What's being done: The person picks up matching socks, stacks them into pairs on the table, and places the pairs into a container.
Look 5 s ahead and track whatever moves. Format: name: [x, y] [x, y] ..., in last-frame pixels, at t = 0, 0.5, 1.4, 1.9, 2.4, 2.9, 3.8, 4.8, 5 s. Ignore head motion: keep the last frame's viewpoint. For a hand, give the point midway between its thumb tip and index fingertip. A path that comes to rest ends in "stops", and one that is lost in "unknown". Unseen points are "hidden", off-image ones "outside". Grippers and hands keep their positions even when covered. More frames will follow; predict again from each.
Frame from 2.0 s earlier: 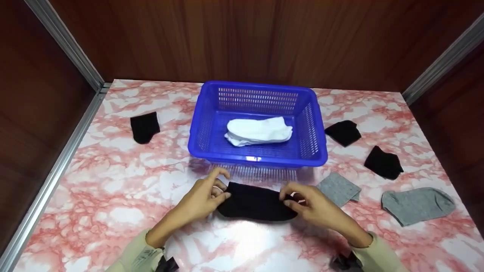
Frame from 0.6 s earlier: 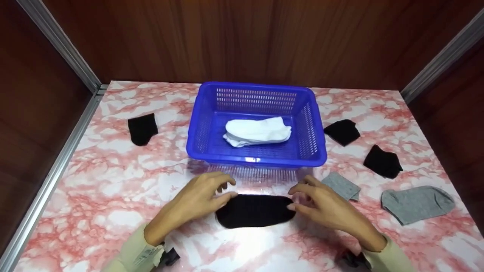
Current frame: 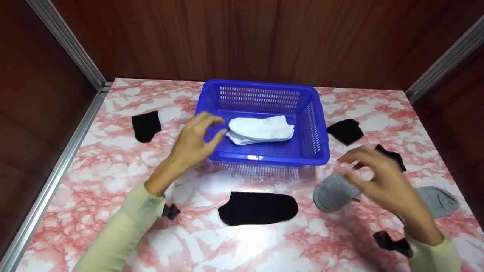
black ankle sock: [391, 158] [391, 158] [384, 163] [382, 159] [374, 152] [344, 161] [268, 209] [269, 208] [264, 211]
left hand: [228, 124] [213, 98] [207, 100] [207, 100] [207, 100] [208, 96] [261, 192] [266, 196] [246, 189]
right hand: [343, 165] [378, 138] [392, 154] [388, 149] [378, 142] [344, 150] [271, 194] [283, 197] [289, 204]

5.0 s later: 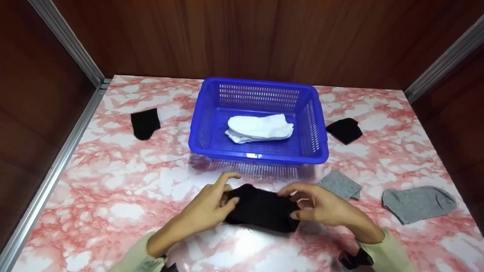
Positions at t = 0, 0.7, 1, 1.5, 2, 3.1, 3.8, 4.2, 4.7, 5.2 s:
black ankle sock: [258, 206] [258, 206] [258, 206] [258, 206] [258, 206] [257, 204] [255, 203] [253, 197] [254, 185] [251, 154]
black ankle sock: [262, 209] [264, 223] [263, 222] [263, 210] [259, 201] [257, 202] [255, 201] [255, 197] [258, 185] [258, 154]
left hand: [244, 186] [240, 209] [245, 228] [245, 206] [243, 212] [233, 198] [238, 189] [235, 194] [236, 177] [240, 138]
right hand: [288, 203] [297, 216] [287, 232] [288, 216] [290, 217] [287, 190] [286, 193] [287, 193] [296, 179] [297, 148]

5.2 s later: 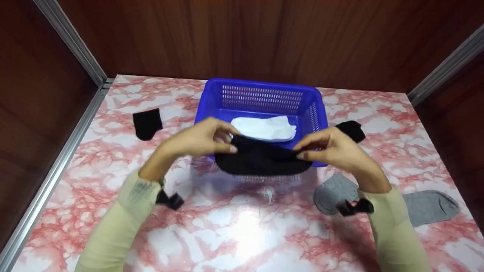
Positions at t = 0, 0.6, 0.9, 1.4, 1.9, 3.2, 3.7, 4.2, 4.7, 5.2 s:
black ankle sock: [262, 160] [263, 121] [265, 114] [261, 125] [260, 124] hidden hidden hidden hidden hidden
black ankle sock: [262, 156] [262, 119] [263, 113] [261, 125] stops
left hand: [243, 140] [239, 111] [241, 104] [241, 115] [240, 113] [244, 109] [231, 82] [190, 84] [159, 108] [159, 118]
right hand: [301, 151] [296, 109] [293, 107] [291, 120] [286, 115] [288, 110] [307, 99] [315, 101] [316, 105] [317, 107]

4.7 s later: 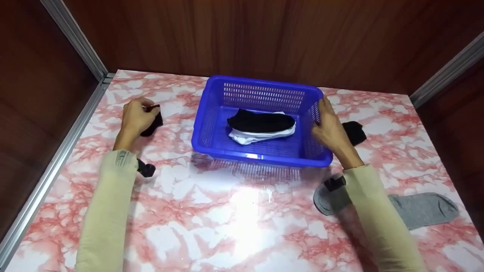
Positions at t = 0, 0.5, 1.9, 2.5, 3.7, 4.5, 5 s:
black ankle sock: [154, 121] [151, 115] [182, 153] [238, 194] [252, 211] [263, 198] [260, 204]
left hand: [160, 104] [160, 114] [189, 154] [241, 196] [247, 197] [242, 198] [238, 197]
right hand: [319, 105] [319, 106] [322, 108] [318, 105] [266, 204] [284, 183] [280, 198]

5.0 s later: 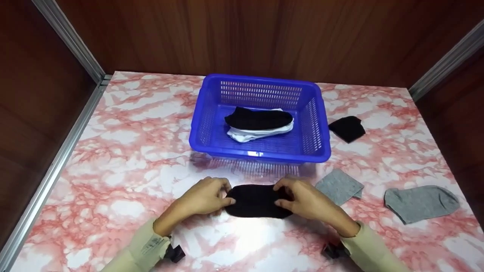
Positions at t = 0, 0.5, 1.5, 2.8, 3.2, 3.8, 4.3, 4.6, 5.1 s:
black ankle sock: [347, 128] [347, 128] [347, 128] [347, 128] [347, 128] [343, 128] [341, 129] [343, 128] [348, 115]
left hand: [237, 195] [248, 198] [247, 196] [223, 95] [217, 93] [210, 97] stops
right hand: [280, 194] [276, 197] [277, 195] [350, 100] [352, 105] [346, 119] [346, 120] [350, 118] [353, 105]

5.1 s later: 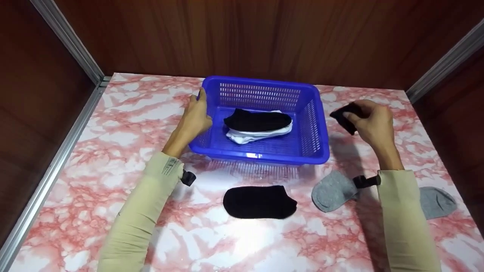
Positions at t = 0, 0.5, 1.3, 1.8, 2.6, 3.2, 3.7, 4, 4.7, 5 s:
black ankle sock: [347, 117] [330, 120] [276, 184] [267, 199] [272, 206] [261, 215] [263, 219] [265, 219] [261, 198] [260, 200]
left hand: [207, 99] [207, 99] [214, 93] [258, 166] [266, 194] [258, 202] [256, 201] [253, 222] [245, 192] [242, 189]
right hand: [351, 107] [332, 108] [276, 173] [267, 191] [277, 198] [292, 204] [295, 201] [290, 222] [289, 198] [286, 188]

